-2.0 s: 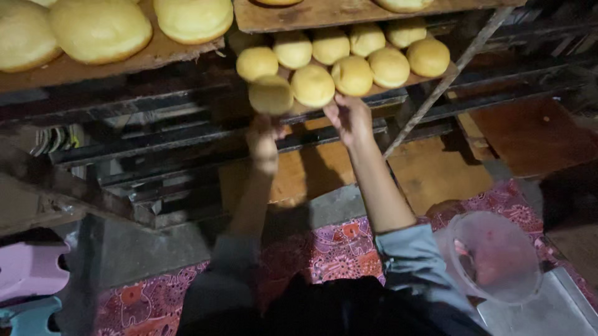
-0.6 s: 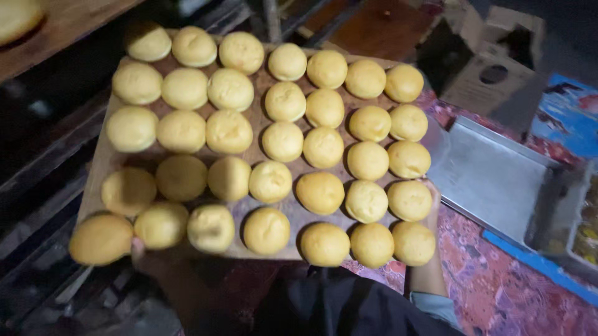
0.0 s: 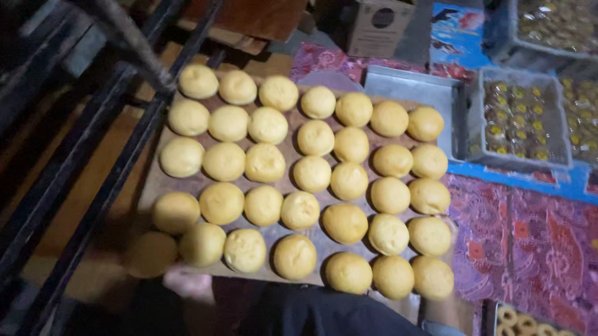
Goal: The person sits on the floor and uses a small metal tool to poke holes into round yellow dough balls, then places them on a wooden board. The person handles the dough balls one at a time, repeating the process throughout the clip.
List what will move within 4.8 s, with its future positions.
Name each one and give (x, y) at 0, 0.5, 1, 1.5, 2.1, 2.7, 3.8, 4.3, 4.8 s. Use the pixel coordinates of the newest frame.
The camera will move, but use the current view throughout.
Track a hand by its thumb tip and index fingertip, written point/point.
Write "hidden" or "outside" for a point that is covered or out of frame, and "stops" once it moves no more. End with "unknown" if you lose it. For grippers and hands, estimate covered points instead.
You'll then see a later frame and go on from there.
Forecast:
wooden board carrying round buns: (299, 187) (310, 226) (302, 219) (297, 181) (300, 175) (302, 166) stops
round yellow bun: (433, 278) (431, 334) (394, 302) (367, 238) (367, 223) (378, 234) stops
round yellow bun: (430, 235) (430, 290) (397, 267) (371, 217) (370, 204) (376, 208) stops
round yellow bun: (430, 197) (431, 253) (400, 238) (375, 195) (373, 185) (378, 188) stops
round yellow bun: (429, 161) (434, 222) (402, 215) (379, 177) (375, 167) (380, 171) stops
round yellow bun: (425, 123) (434, 189) (405, 188) (383, 153) (377, 140) (387, 148) stops
round yellow bun: (393, 276) (390, 321) (359, 288) (342, 232) (347, 221) (351, 226) stops
round yellow bun: (389, 234) (390, 278) (362, 253) (344, 208) (347, 201) stops
left hand: (176, 257)/(182, 235) (197, 247)/(199, 231) (211, 208)/(210, 192) (227, 157)/(233, 150) (244, 173)/(253, 178) (253, 176)/(257, 179) (315, 309)/(309, 307) outside/(335, 331) outside
right hand: (430, 223)/(424, 213) (430, 267)/(422, 256) (408, 244)/(399, 236) (380, 190)/(376, 192) (386, 188)/(398, 185) (334, 303)/(351, 294) outside outside outside

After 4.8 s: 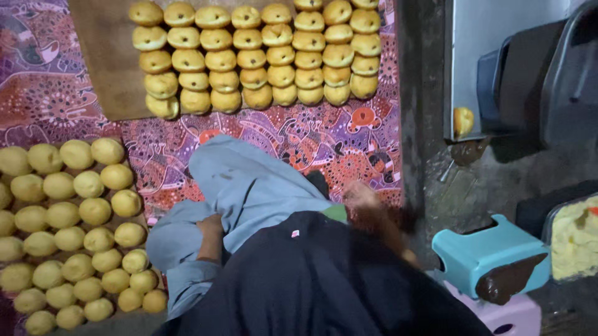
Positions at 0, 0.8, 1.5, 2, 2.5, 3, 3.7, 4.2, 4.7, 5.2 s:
small metal poking tool: hidden hidden (104, 204) (68, 152) (112, 161) (67, 255) (114, 276) (109, 222) (105, 179) (102, 143)
round yellow bun: (107, 151) (107, 151) (107, 151) (107, 151) (85, 171) (101, 241) (139, 262) (145, 238) (128, 203) (73, 185)
left hand: (225, 210)/(222, 208) (217, 229)/(217, 230) (205, 226)/(203, 224) (114, 213)/(125, 216) (62, 173)/(34, 178) (37, 294)/(36, 268) (93, 302)/(89, 285) (102, 261)/(107, 248) (141, 213)/(91, 210) (85, 196)/(49, 180)
right hand: (353, 192)/(355, 183) (434, 193)/(433, 194) (110, 186)/(108, 208) (71, 143)/(78, 152) (113, 149)/(117, 154) (65, 241)/(76, 238) (97, 275)/(115, 269) (98, 260)/(115, 253) (64, 219)/(80, 211) (86, 124)/(103, 124)

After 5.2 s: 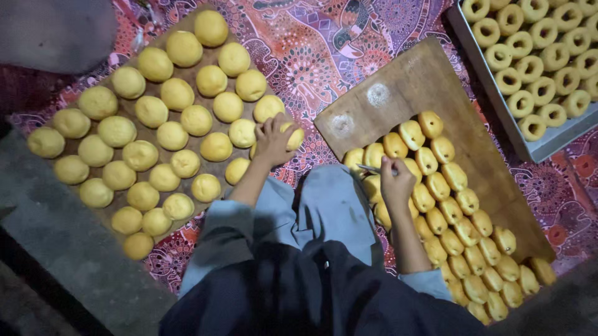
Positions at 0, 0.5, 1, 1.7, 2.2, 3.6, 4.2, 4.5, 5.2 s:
small metal poking tool: (371, 169) (344, 164) (315, 209) hidden hidden hidden (292, 178) (299, 230) hidden
round yellow bun: (269, 109) (280, 108) (284, 193) (301, 232) (297, 201) (275, 136) stops
round yellow bun: (250, 85) (250, 85) (250, 85) (250, 85) (250, 85) (247, 93) (266, 167) (283, 215) (301, 230)
left hand: (293, 155)/(296, 127) (286, 115)/(270, 102) (265, 183)/(271, 173) (290, 219)/(297, 211) (309, 205)/(302, 183) (259, 98)/(233, 79) (243, 154)/(251, 145) (275, 204)/(276, 188) (296, 215)/(301, 209)
right hand: (386, 157)/(387, 164) (349, 161)/(350, 161) (331, 207)/(334, 210) (308, 227)/(315, 229) (302, 184)/(310, 189) (322, 146)/(320, 142) (308, 175)/(307, 177) (301, 225)/(304, 228) (309, 226)/(313, 230)

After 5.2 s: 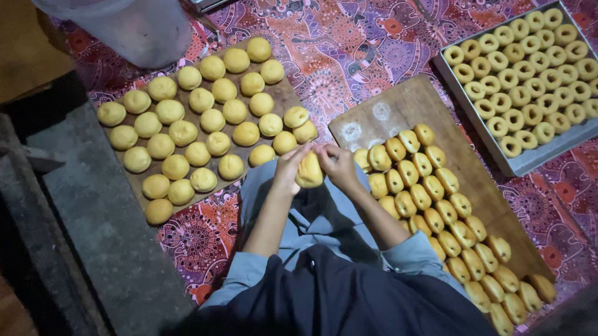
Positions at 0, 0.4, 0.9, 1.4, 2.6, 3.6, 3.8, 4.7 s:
small metal poking tool: hidden hidden (354, 125) (345, 129) hidden (359, 139) (334, 158) (323, 158)
round yellow bun: (309, 170) (311, 151) (282, 102) (284, 107) stops
round yellow bun: (272, 71) (272, 71) (272, 71) (265, 60) (308, 165) (275, 90) (275, 85) hidden
round yellow bun: (259, 49) (259, 49) (259, 49) (259, 49) (259, 49) (259, 49) (259, 49) (281, 72)
left hand: (307, 148)/(311, 147) (320, 160)/(313, 138) (279, 107)/(287, 89) (270, 67)/(252, 47) (306, 147)/(309, 142) (278, 99)/(279, 80) (275, 93)/(281, 74) (277, 75)/(268, 64)
right hand: (317, 149)/(320, 157) (317, 134)/(323, 141) (365, 111)/(365, 118) (357, 117)/(358, 125) (324, 147)/(330, 158) (364, 126)/(362, 133) (341, 149)/(342, 154) (328, 153)/(330, 158)

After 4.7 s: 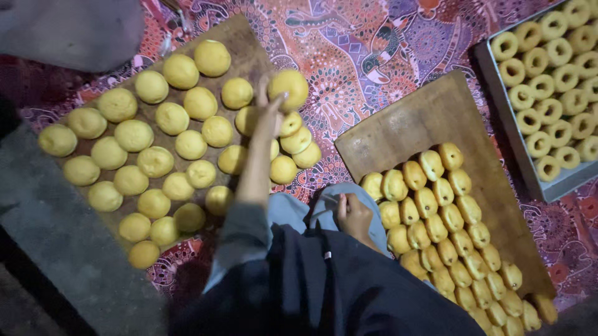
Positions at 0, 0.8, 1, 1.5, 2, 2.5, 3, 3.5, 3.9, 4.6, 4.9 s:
small metal poking tool: (336, 200) (340, 295) hidden hidden hidden hidden (372, 208) (334, 201) (335, 205) (326, 270) (322, 316)
round yellow bun: (288, 91) (307, 269) (318, 283) (325, 267) (324, 255) (314, 248) (270, 103) (270, 89) stops
round yellow bun: (282, 169) (282, 169) (282, 169) (282, 169) (282, 169) (282, 169) (282, 169) (282, 169) (283, 172) (292, 241) (297, 274)
left hand: (283, 96)/(271, 76) (306, 285)/(308, 253) (328, 292)/(328, 272) (318, 265)/(322, 253) (315, 248)/(318, 239) (321, 252)/(311, 230) (274, 117)/(270, 91) (262, 101)/(272, 80) (288, 174)/(264, 172) (279, 277)/(283, 242) (287, 311)/(295, 288)
right hand: (342, 194)/(344, 200) (355, 289)/(352, 290) (339, 284)/(342, 285) (346, 275)/(349, 276) (337, 260)/(344, 267) (332, 237)/(336, 246) (378, 198)/(375, 199) (343, 194)/(346, 200) (344, 198)/(345, 202) (342, 271)/(341, 270) (338, 311)/(342, 313)

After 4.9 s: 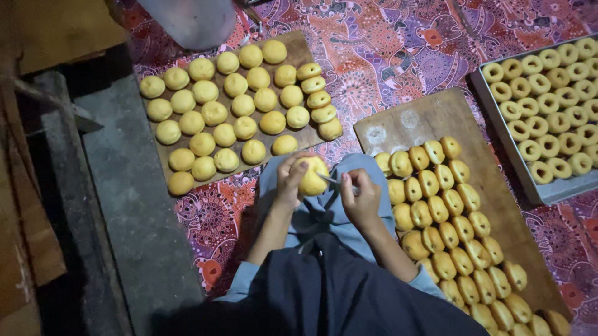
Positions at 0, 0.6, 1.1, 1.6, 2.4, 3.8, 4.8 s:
small metal poking tool: (331, 180) hidden hidden (342, 136) (344, 149) hidden (330, 152)
round yellow bun: (312, 175) (330, 193) (320, 182) (313, 140) (307, 143) stops
round yellow bun: (297, 117) (297, 117) (297, 117) (297, 117) (296, 108) (320, 183) (297, 120)
left hand: (305, 163)/(312, 156) (329, 171)/(334, 173) (314, 164)/(318, 163) (319, 150)/(314, 121) (303, 112)/(286, 100) (314, 167)/(316, 163) (295, 129)/(298, 108)
right hand: (344, 175)/(347, 180) (338, 177)/(343, 183) (323, 162)/(327, 166) (352, 124)/(354, 131) (353, 143)/(354, 148) (335, 168)/(336, 174) (333, 148)/(336, 147)

